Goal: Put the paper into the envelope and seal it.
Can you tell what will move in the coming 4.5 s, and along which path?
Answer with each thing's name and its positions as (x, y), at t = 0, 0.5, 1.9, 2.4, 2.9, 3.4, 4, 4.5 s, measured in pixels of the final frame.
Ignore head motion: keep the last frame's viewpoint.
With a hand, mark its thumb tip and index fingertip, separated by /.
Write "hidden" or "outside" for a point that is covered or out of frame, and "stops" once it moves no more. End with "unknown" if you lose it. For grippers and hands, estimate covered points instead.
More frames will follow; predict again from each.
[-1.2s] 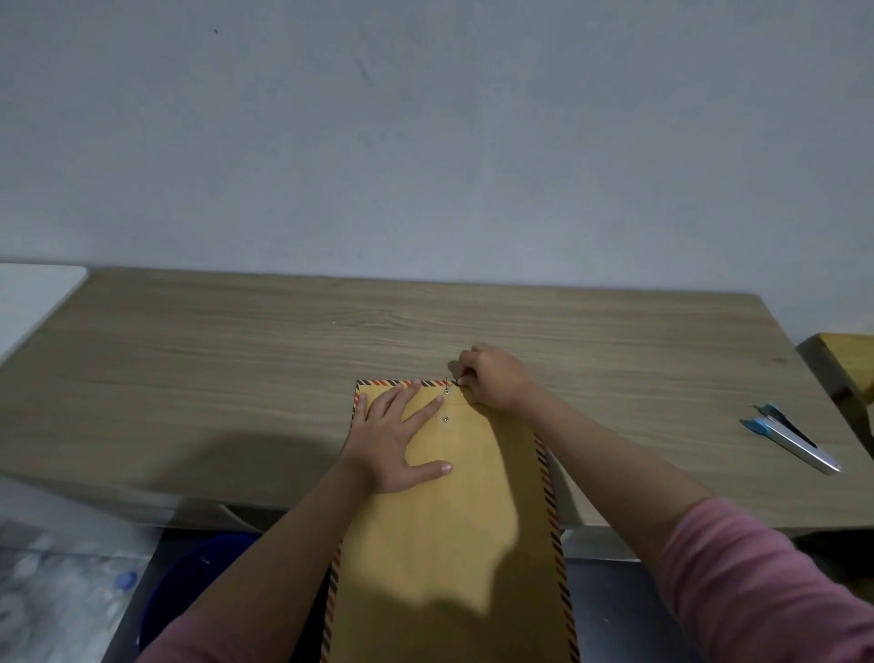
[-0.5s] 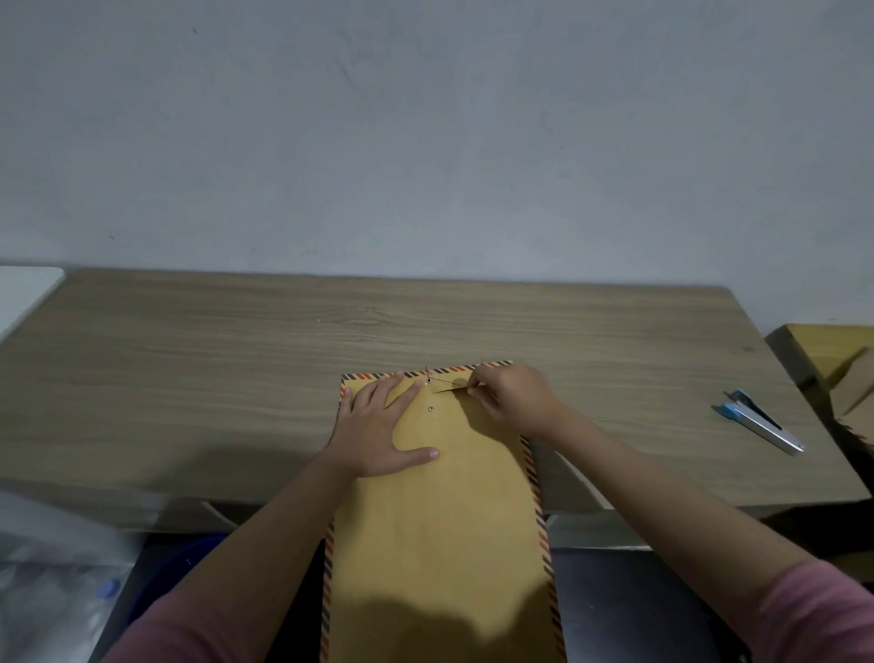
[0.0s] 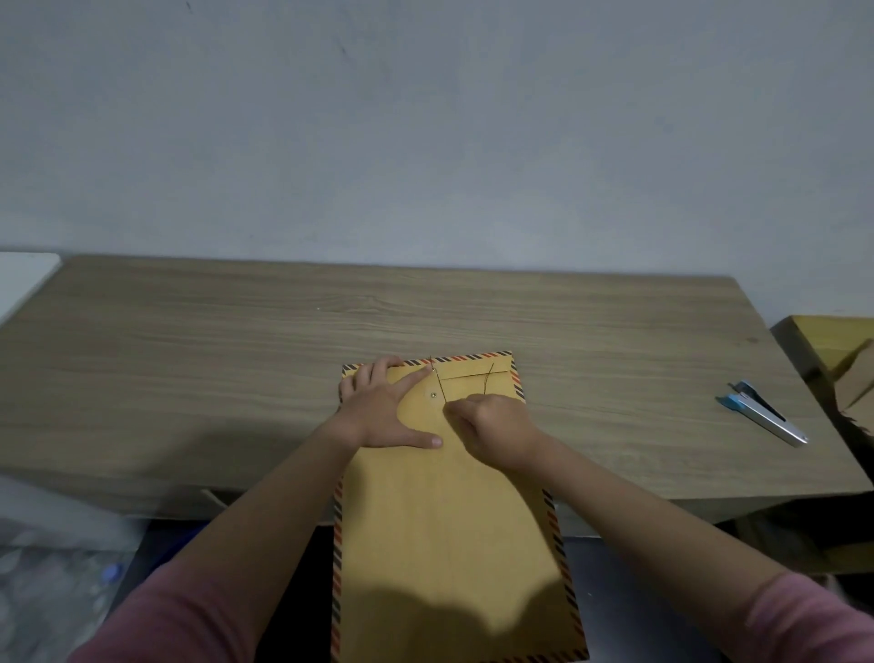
left hand: (442, 442)/(430, 364) (433, 448)/(423, 361) (432, 448)/(425, 362) (433, 448)/(430, 365) (433, 446)/(429, 366) (430, 446)/(413, 373) stops
right hand: (460, 416)/(462, 418) (432, 395)/(424, 399) (455, 358)/(460, 358) (464, 393)/(461, 392) (438, 408)/(446, 414) (428, 374)/(433, 364) (439, 362)/(443, 363) (457, 365)/(461, 364)

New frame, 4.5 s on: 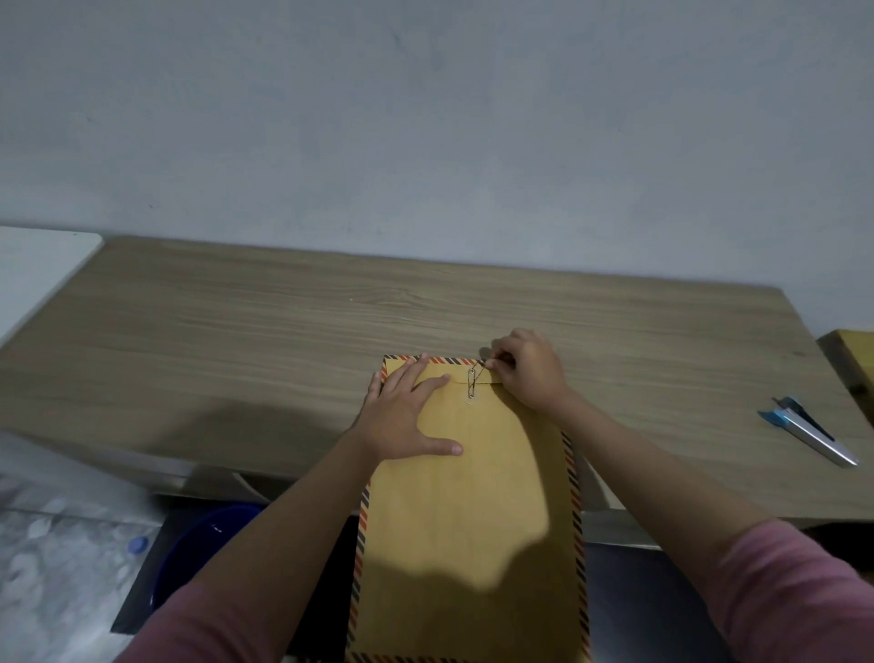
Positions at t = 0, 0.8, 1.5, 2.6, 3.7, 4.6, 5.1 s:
yellow string-tie envelope with striped border: (471, 495) (472, 491) (474, 495) (480, 497) (476, 478) (475, 373) (435, 238)
left hand: (462, 448)/(448, 374) (461, 450)/(461, 366) (465, 454)/(465, 369) (469, 451)/(451, 370) (459, 411)/(439, 371) (535, 140)/(542, 119) (386, 6)/outside
right hand: (490, 364)/(494, 364) (469, 360)/(473, 361) (495, 377)/(494, 378) (470, 370)/(469, 363) (496, 397)/(519, 363) (547, 184)/(538, 158) (539, 175)/(620, 108)

